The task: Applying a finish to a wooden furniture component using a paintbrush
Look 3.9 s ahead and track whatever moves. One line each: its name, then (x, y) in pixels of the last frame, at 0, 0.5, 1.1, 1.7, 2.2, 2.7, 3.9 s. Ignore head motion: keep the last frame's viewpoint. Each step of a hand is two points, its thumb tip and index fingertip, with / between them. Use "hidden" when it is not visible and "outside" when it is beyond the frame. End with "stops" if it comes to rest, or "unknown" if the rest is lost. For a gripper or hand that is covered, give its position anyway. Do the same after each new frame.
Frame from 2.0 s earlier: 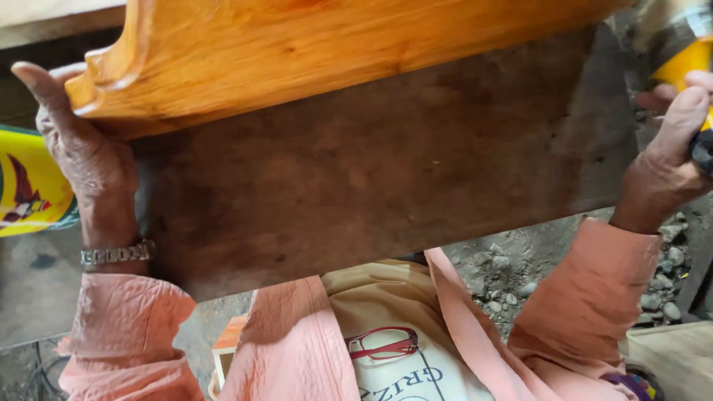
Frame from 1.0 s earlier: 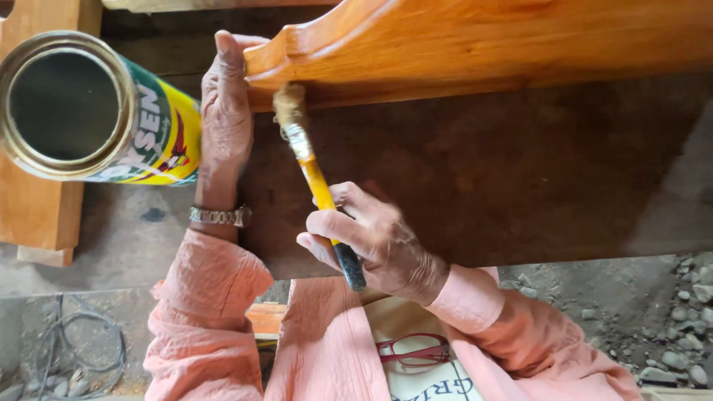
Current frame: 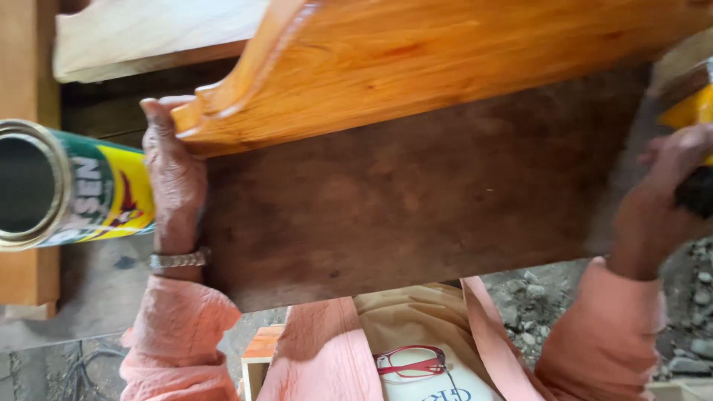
yellow-handled paintbrush: (693, 117) (365, 195) (271, 205) (686, 129) outside (416, 181) outside
curved varnished wooden board: (446, 58) (433, 53) (422, 49) (422, 59) (419, 59) (434, 47) (409, 53)
left hand: (146, 108)/(194, 105) (154, 106)/(210, 105) (152, 103)/(217, 102) (138, 112)/(189, 110) (135, 114)/(188, 110) (141, 105)/(204, 102) (132, 113)/(198, 111)
right hand: (689, 133)/(652, 149) (329, 246)/(346, 236) (278, 261)/(281, 247) outside/(705, 162) outside/(704, 148) (483, 198)/(479, 216) outside

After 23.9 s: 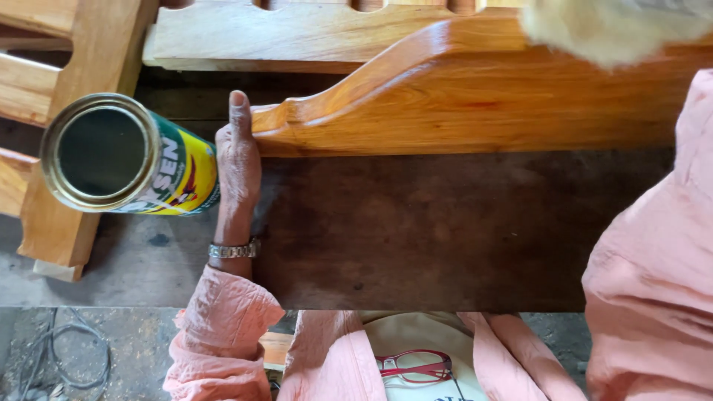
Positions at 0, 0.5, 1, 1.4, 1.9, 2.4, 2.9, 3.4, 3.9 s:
yellow-handled paintbrush: hidden hidden outside outside (709, 219) (506, 227) outside (529, 227) (483, 225)
curved varnished wooden board: (513, 89) (490, 97) (451, 106) (445, 114) (449, 115) (449, 117) (451, 115) (463, 116) (464, 116)
left hand: (236, 100)/(272, 115) (230, 94)/(263, 120) (210, 112)/(246, 112) (204, 119)/(230, 121) (206, 121)/(232, 131) (209, 121)/(243, 126) (203, 122)/(227, 135) (204, 119)/(229, 134) (204, 120)/(228, 128)

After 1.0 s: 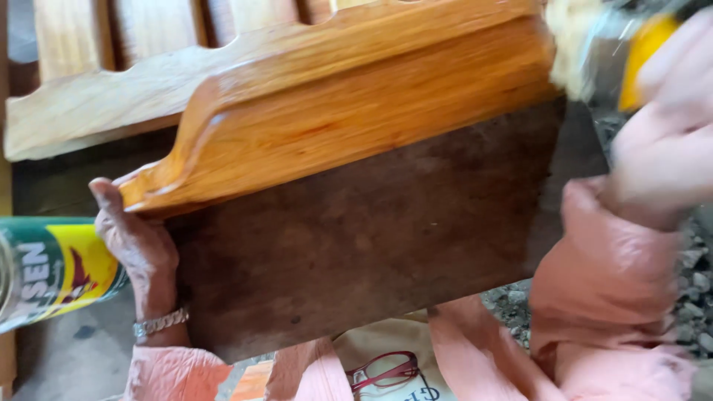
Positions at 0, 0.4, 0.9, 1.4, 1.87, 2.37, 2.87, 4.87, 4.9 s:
yellow-handled paintbrush: (641, 61) (623, 150) (614, 156) (434, 214) (656, 147) (456, 208) (412, 218) (580, 124) (582, 123)
curved varnished wooden board: (356, 106) (356, 113) (362, 113) (362, 115) (365, 112) (377, 110) (377, 109) (359, 103) (355, 104)
left hand: (95, 187)/(146, 171) (94, 195)/(131, 185) (95, 197)/(134, 196) (96, 197)/(144, 187) (95, 197)/(131, 200) (96, 193)/(133, 198) (97, 194)/(131, 192) (101, 174)/(161, 172) (100, 174)/(162, 172)
right hand: outside/(687, 151) (695, 208)/(644, 166) (629, 192)/(604, 194) (449, 262)/(456, 229) (657, 170)/(642, 172) (432, 238)/(454, 254) (424, 261)/(423, 245) unknown

